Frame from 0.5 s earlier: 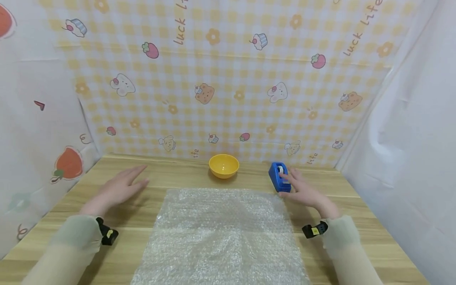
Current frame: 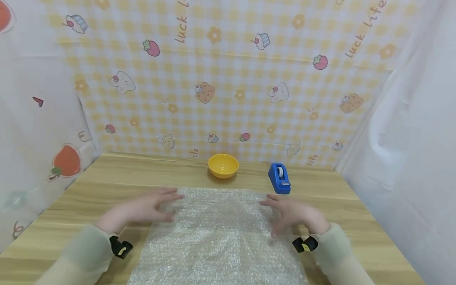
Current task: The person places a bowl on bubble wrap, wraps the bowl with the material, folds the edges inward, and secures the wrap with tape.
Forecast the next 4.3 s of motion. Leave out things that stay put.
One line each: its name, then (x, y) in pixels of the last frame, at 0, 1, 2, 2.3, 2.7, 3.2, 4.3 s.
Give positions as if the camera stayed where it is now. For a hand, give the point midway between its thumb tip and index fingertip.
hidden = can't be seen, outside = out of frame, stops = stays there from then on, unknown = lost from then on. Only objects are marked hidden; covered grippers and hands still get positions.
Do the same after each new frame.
clear bubble wrap sheet: (220, 235) (217, 225) (223, 224) stops
left hand: (175, 207) (174, 210) (199, 162) (204, 158) stops
right hand: (263, 219) (256, 214) stops

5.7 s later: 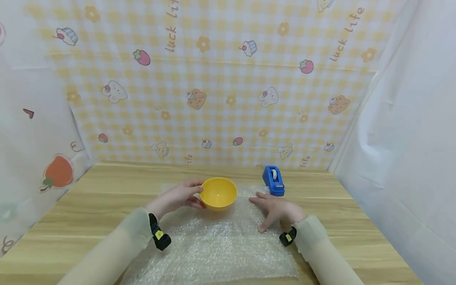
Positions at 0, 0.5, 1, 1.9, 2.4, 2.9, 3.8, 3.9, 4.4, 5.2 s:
yellow bowl: (219, 194) (221, 206) stops
left hand: (203, 189) (205, 198) (205, 200) (206, 205) stops

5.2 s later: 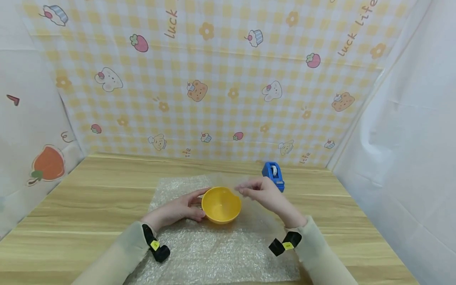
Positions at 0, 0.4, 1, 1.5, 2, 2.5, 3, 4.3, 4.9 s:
left hand: (205, 203) (205, 202) (206, 202) (206, 202) (206, 202) (209, 196) (215, 231) (212, 232) (211, 232)
right hand: (235, 191) (223, 208) (218, 220) (214, 223) (213, 234) (212, 232) (211, 234) (257, 205) (261, 233)

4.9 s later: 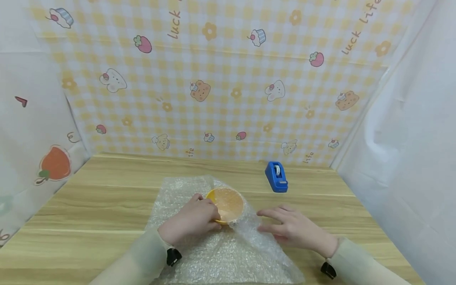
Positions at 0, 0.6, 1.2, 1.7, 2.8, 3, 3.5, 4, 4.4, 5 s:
clear bubble wrap sheet: (216, 230) (213, 229) (205, 226) (204, 225) (202, 225) (201, 225) (201, 225) (202, 224) (199, 225) (194, 225)
left hand: (215, 231) (214, 231) (215, 232) (213, 228) (211, 227) (208, 226) (206, 225) (211, 225) (207, 210) (168, 179)
right hand: (264, 232) (254, 227) (247, 214) (241, 204) (231, 216) (227, 215) (222, 215) (219, 221) stops

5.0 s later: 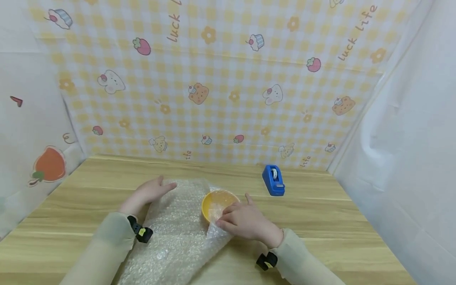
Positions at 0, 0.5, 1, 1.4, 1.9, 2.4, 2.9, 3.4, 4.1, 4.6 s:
clear bubble wrap sheet: (191, 227) (192, 226) (194, 225) (198, 229) (200, 231) (202, 232) (203, 232) (202, 231) (200, 231) (196, 232)
left hand: (165, 181) (174, 186) (188, 177) (204, 187) (217, 202) (220, 211) (218, 217) (217, 213) (216, 214) (201, 199)

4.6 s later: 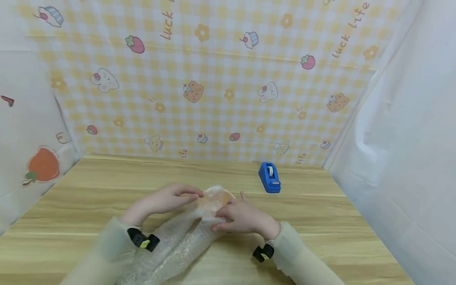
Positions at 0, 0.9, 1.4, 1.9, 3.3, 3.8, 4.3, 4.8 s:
clear bubble wrap sheet: (192, 230) (188, 232) (189, 232) (200, 228) (217, 209) (219, 207) stops
left hand: (197, 197) (164, 231) (167, 229) (187, 235) (207, 211) (207, 209) (210, 202) (208, 208)

